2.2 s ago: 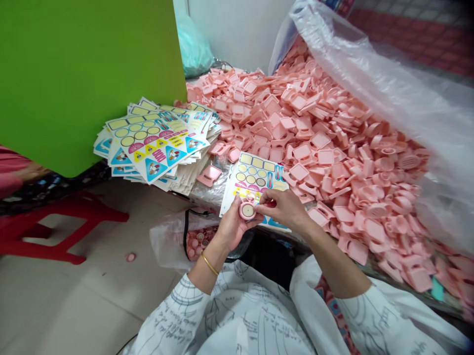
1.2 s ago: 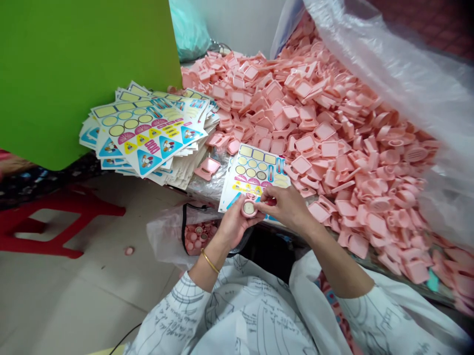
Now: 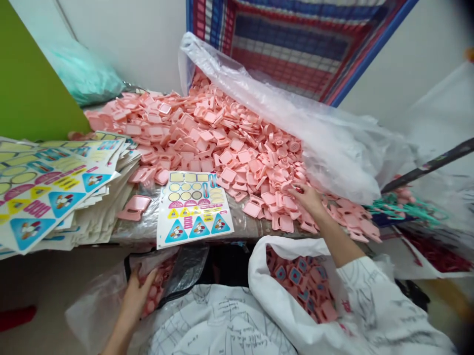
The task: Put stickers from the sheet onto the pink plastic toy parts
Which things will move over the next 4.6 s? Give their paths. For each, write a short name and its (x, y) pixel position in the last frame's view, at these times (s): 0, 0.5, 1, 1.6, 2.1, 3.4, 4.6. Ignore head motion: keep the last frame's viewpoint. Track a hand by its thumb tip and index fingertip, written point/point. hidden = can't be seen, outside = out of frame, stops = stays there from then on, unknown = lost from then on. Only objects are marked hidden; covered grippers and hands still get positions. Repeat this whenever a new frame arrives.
round pink plastic toy part: hidden hidden (279, 183) (193, 232) (188, 214) (187, 216) (189, 229)
round cream sticker: (196, 195) (196, 195) (196, 195) (196, 195) (196, 195) (193, 201) (189, 228)
left hand: (159, 267)/(149, 266) (166, 267)/(161, 261) (182, 261)/(184, 252) (194, 232)/(194, 223) (190, 209)/(188, 211) (195, 212)/(192, 210) (176, 211)/(195, 218)
right hand: (290, 188)/(292, 185) (284, 189)/(287, 186) (278, 183)/(276, 183) (198, 232)/(205, 233) (210, 195)/(208, 195) (199, 197)/(209, 197) (196, 223)/(206, 220)

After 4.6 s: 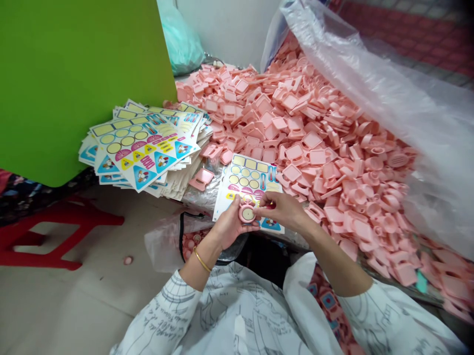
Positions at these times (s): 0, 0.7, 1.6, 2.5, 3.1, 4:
round pink plastic toy part: (247, 214) (248, 214) (247, 217) (249, 224) (243, 244) hidden
round cream sticker: (248, 213) (249, 214) (249, 216) (250, 224) (243, 243) hidden
left hand: (240, 194)/(254, 205) (240, 195)/(254, 207) (241, 197)/(254, 209) (246, 207)/(256, 218) (248, 238)/(248, 239) (204, 242)/(196, 234)
right hand: (254, 211)/(263, 210) (254, 212)/(263, 211) (254, 213)/(263, 213) (254, 220)/(264, 219) (250, 240)/(256, 240) (281, 215)/(285, 219)

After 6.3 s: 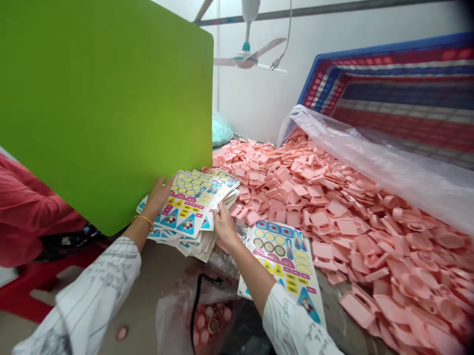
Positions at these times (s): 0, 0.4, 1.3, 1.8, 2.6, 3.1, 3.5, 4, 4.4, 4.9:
rectangular pink plastic toy part: hidden hidden hidden hidden (265, 248) (264, 247) (264, 249) (265, 249) (265, 248) (271, 263)
colorful sticker sheet: (187, 201) (174, 197) (182, 196) stops
colorful sticker sheet: (281, 268) (281, 268) (281, 259) stops
blue heart sticker: (262, 225) (262, 225) (262, 225) (262, 225) (262, 225) (262, 225) (262, 225) (264, 224) (284, 204) (273, 255)
left hand: (173, 180)/(168, 178) (200, 222)/(193, 205) (259, 297)/(258, 288) (306, 335)/(305, 326) (270, 244)/(267, 238) (267, 244)/(265, 238) (267, 246)/(266, 239) (267, 246)/(266, 240) (267, 241)/(269, 240) (257, 239)/(275, 246)
right hand: (214, 209)/(214, 202) (212, 203)/(210, 197) (339, 278)/(333, 271) (333, 256)/(340, 253) (279, 227)/(275, 225) (276, 227)/(273, 227) (276, 228)/(273, 228) (269, 225)/(275, 228) (289, 210)/(294, 220) (283, 258)/(289, 267)

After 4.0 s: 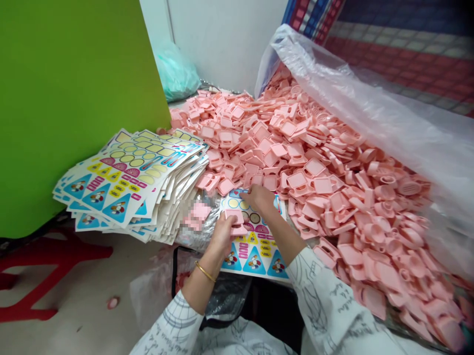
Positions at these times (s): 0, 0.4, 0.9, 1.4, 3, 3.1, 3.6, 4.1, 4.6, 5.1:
rectangular pink plastic toy part: (236, 222) (236, 222) (241, 239) (243, 241) hidden hidden hidden hidden hidden hidden
rectangular pink plastic toy part: hidden hidden hidden hidden (342, 246) (331, 239) (245, 227) (247, 216) stops
blue heart sticker: (237, 193) (257, 170) (243, 231) (243, 234) hidden hidden hidden hidden hidden hidden
blue heart sticker: (250, 194) (250, 194) (250, 194) (250, 194) (250, 194) (250, 194) (250, 194) (250, 194) (250, 194) (275, 171)
left hand: (238, 219)/(238, 212) (238, 214)/(240, 213) (224, 216)/(246, 219) (228, 219)/(247, 224) outside (333, 322)/(333, 308) (252, 219)/(249, 210) (251, 210)/(251, 206) (252, 209)/(250, 203) (255, 208)/(254, 205)
right hand: (242, 194)/(249, 196) (262, 177)/(268, 187) (253, 232)/(260, 239) (253, 235)/(260, 240) (341, 251)/(332, 237) (337, 243)/(331, 231) (273, 204)/(265, 208) (264, 199)/(261, 198) (257, 196)/(261, 200) (282, 177)/(289, 189)

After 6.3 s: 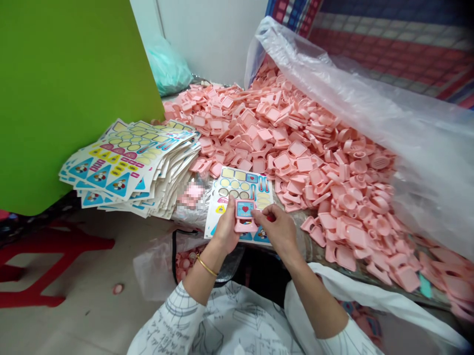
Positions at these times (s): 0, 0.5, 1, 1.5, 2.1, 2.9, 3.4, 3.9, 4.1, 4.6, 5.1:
rectangular pink plastic toy part: (245, 217) (232, 213) hidden hidden hidden hidden hidden hidden hidden hidden hidden
rectangular pink plastic toy part: hidden hidden hidden hidden (304, 210) (252, 193) (246, 195) (246, 195) (247, 193) (249, 222) (249, 224)
blue heart sticker: (245, 209) (233, 209) hidden hidden hidden hidden hidden hidden hidden hidden hidden
blue heart sticker: (252, 178) (252, 178) (252, 178) (252, 178) (252, 178) (252, 178) (252, 178) (254, 176) (275, 141) (252, 214) (250, 216)
left hand: (233, 193)/(251, 199) (247, 209)/(238, 205) outside/(395, 338) (284, 253)/(285, 241) (271, 230)/(269, 220) (255, 190)/(251, 189) (247, 193)/(245, 188) (247, 193)/(246, 188) (250, 191)/(247, 187) (235, 203)/(253, 204) (238, 204)/(252, 205)
right hand: (253, 210)/(262, 220) (280, 231)/(284, 222) (355, 241)/(357, 226) (359, 221)/(356, 214) (310, 205)/(305, 202) (266, 181)/(264, 181) (264, 182)/(261, 182) (255, 172)/(263, 176) (282, 145)/(281, 159) (263, 216)/(270, 226) (259, 218)/(266, 228)

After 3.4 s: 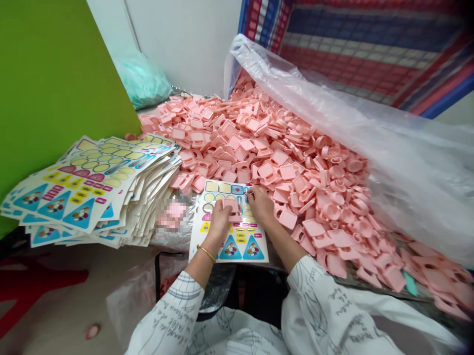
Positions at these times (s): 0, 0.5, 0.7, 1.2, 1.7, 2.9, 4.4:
rectangular pink plastic toy part: (232, 210) (233, 210) (233, 208) (236, 243) (236, 246) (238, 250) hidden
blue heart sticker: (238, 189) (239, 189) (255, 154) (239, 234) (237, 235) (238, 240) hidden
left hand: (233, 208)/(231, 203) (233, 208)/(232, 203) (235, 206)/(232, 201) (220, 223)/(239, 222) (222, 225)/(238, 223) (229, 232)/(238, 227) unknown
right hand: (250, 194)/(248, 194) (240, 184)/(249, 188) (263, 158)/(264, 171) (249, 236)/(258, 245) (246, 238)/(255, 247) (247, 243)/(253, 250) (383, 249)/(377, 255)

